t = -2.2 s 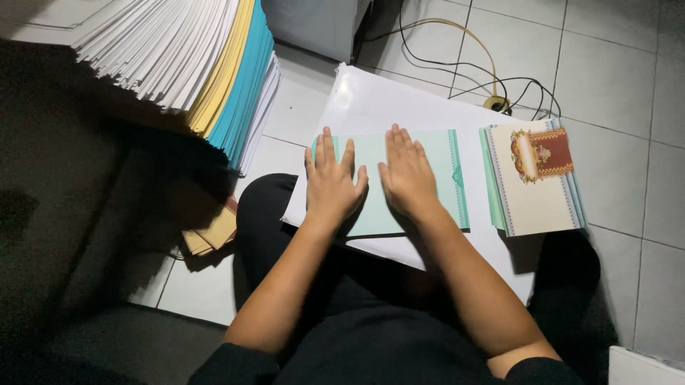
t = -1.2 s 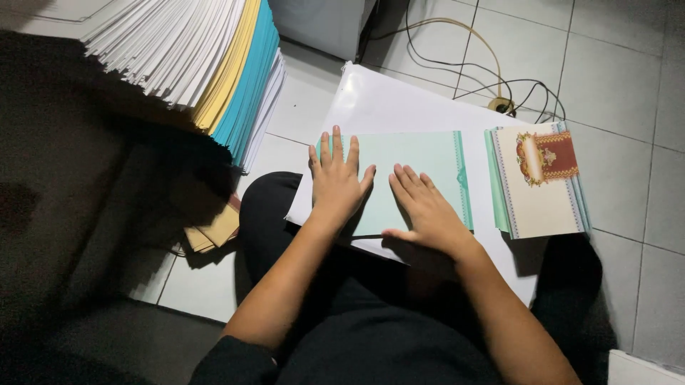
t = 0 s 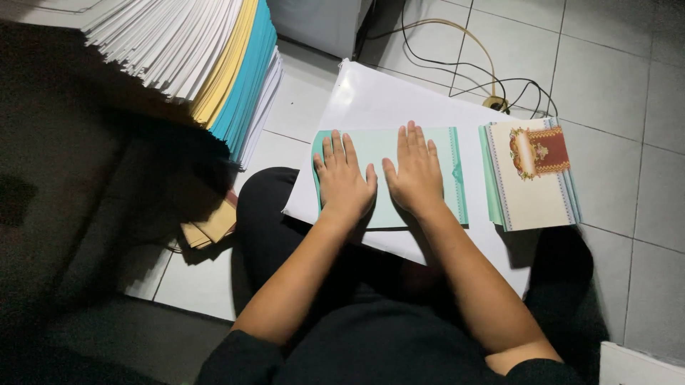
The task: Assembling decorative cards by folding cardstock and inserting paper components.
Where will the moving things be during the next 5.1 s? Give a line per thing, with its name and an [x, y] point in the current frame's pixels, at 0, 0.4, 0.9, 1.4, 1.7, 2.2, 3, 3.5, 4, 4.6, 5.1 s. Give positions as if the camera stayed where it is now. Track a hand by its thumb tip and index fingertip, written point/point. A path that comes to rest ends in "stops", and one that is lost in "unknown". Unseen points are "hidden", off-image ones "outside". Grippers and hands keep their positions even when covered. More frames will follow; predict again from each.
folding decorative card, cream and teal: [530, 174] [530, 174] [530, 174] [530, 174] [530, 174] [530, 174] [531, 172] [534, 176] [417, 184] [411, 172] [402, 180]
left hand: [372, 168]/[347, 139] [380, 170]/[354, 137] [378, 170]/[356, 136] [377, 169]/[356, 137] [388, 179]/[368, 143] [398, 166]/[380, 133] [429, 290]/[430, 286] [395, 205]/[388, 221] [387, 198]/[401, 198] [359, 182]/[360, 198] [348, 186]/[339, 197]
right hand: [386, 160]/[405, 132] [391, 162]/[410, 137] [417, 154]/[438, 131] [401, 162]/[415, 134] [415, 178]/[437, 151] [424, 179]/[438, 151] [487, 188]/[516, 183] [536, 180]/[536, 194] [452, 190]/[449, 190] [449, 197]/[455, 208] [453, 200]/[460, 208]

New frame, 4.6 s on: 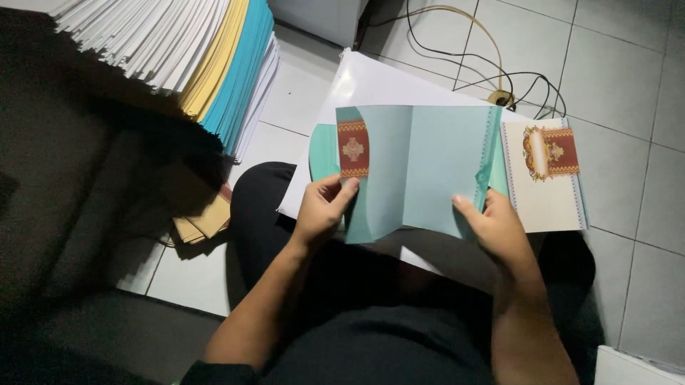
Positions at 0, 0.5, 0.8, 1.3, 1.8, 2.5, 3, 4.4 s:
folding decorative card, cream and teal: [413, 171] [403, 177] [403, 176] [400, 177] [399, 177] [393, 178] stops
left hand: [359, 181]/[359, 199] [347, 184]/[337, 195] [348, 182]/[339, 195] [348, 183]/[338, 193] [357, 188]/[324, 157] [321, 179]/[323, 150] [318, 155]/[330, 127] [374, 165]/[351, 133]
right hand: [452, 198]/[458, 209] [455, 200]/[463, 208] [452, 196]/[459, 202] [419, 198]/[442, 162] [381, 185]/[396, 150] [369, 238]/[368, 173] [367, 235]/[364, 175] [380, 176]/[390, 142]

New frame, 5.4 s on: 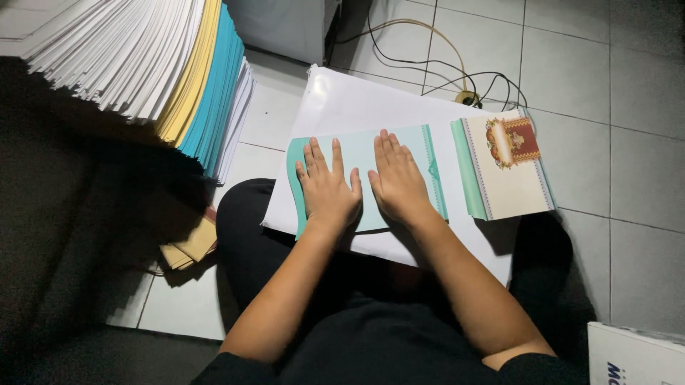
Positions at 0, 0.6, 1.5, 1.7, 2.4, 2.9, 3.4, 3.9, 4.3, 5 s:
folding decorative card, cream and teal: [506, 165] [506, 165] [506, 162] [506, 167] [510, 164] [400, 162] [377, 175] [373, 185] [386, 198] [375, 185]
left hand: [357, 171]/[334, 143] [344, 173]/[335, 154] [343, 175]/[336, 157] [344, 175]/[337, 158] [343, 174]/[337, 158] [378, 194]/[381, 208] [376, 210]/[330, 161] [355, 204]/[356, 165] [379, 210]/[372, 210] [319, 194]/[310, 209]
right hand: [369, 172]/[377, 141] [467, 174]/[488, 171] [478, 170]/[488, 172] [478, 179]/[485, 173] [505, 209]/[500, 196] [448, 193]/[467, 178] [404, 210]/[412, 199] [391, 229]/[396, 179] [386, 238]/[399, 232] [433, 196]/[448, 203]

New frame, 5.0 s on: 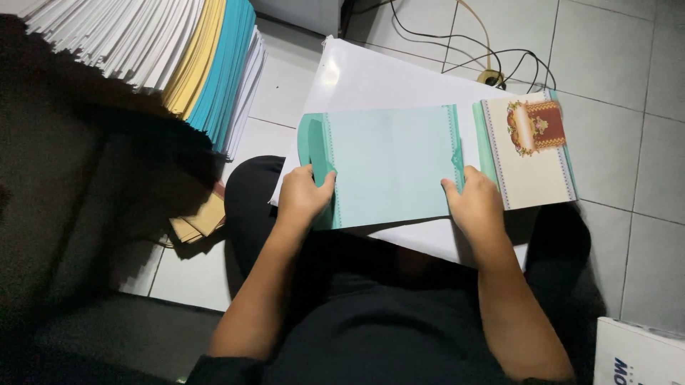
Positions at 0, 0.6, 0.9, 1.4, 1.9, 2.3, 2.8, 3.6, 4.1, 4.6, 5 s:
left hand: [329, 174]/[319, 189] [324, 167]/[316, 178] [325, 167]/[316, 177] [324, 165]/[314, 177] [343, 188]/[337, 166] [367, 166]/[336, 134] [365, 149]/[332, 120] [350, 143]/[327, 117] [344, 149]/[313, 125] [342, 148]/[322, 121] [332, 140]/[329, 111]
right hand: [447, 181]/[463, 189] [443, 175]/[462, 185] [429, 192]/[472, 154] [375, 224]/[380, 157] [371, 220]/[381, 158] [375, 200]/[382, 156] [378, 181]/[384, 144] [384, 195]/[392, 160] [386, 205]/[435, 157] [362, 198]/[372, 149] [348, 223]/[345, 171]

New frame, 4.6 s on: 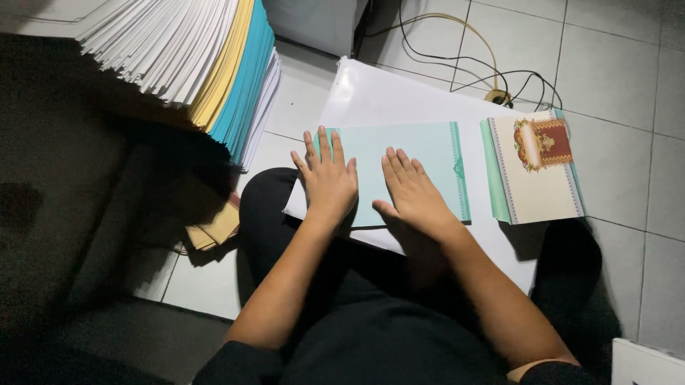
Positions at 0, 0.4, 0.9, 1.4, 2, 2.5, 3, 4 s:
folding decorative card, cream and teal: [534, 168] [534, 168] [534, 168] [534, 168] [534, 168] [537, 166] [519, 157] [388, 182]
left hand: [354, 160]/[335, 135] [345, 152]/[342, 125] [355, 158]/[343, 132] [366, 164]/[352, 138] [407, 187]/[381, 146] [406, 186]/[382, 147] [406, 186]/[396, 159] [402, 205]/[405, 196]
right hand: [372, 208]/[382, 162] [359, 233]/[357, 182] [381, 168]/[390, 136] [405, 206]/[441, 171] [487, 180]/[516, 166] [498, 178]/[520, 173] [548, 178]/[542, 180] [416, 234]/[401, 182]

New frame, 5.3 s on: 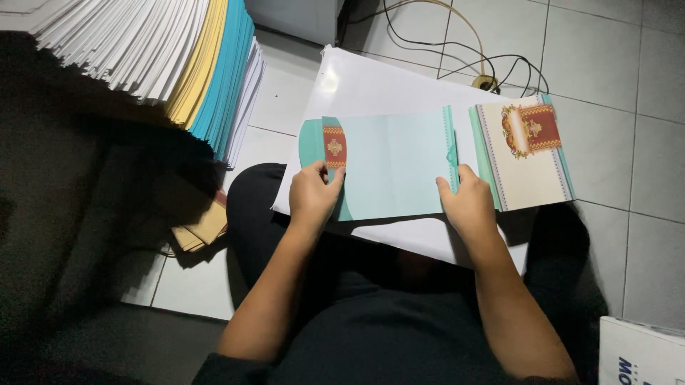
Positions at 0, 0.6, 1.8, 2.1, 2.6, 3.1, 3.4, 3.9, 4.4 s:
left hand: [341, 171]/[330, 183] [342, 171]/[331, 183] [356, 181]/[318, 159] [325, 182]/[312, 175] [331, 164]/[325, 143] [321, 146]/[325, 116] [337, 159]/[335, 127] [358, 161]/[348, 130] [361, 160]/[346, 129]
right hand: [443, 178]/[456, 189] [391, 191]/[410, 153] [372, 182]/[382, 146] [371, 185]/[382, 147] [365, 223]/[363, 162] [363, 226]/[359, 165] [363, 225]/[360, 165] [367, 155]/[375, 122] [372, 178]/[380, 143]

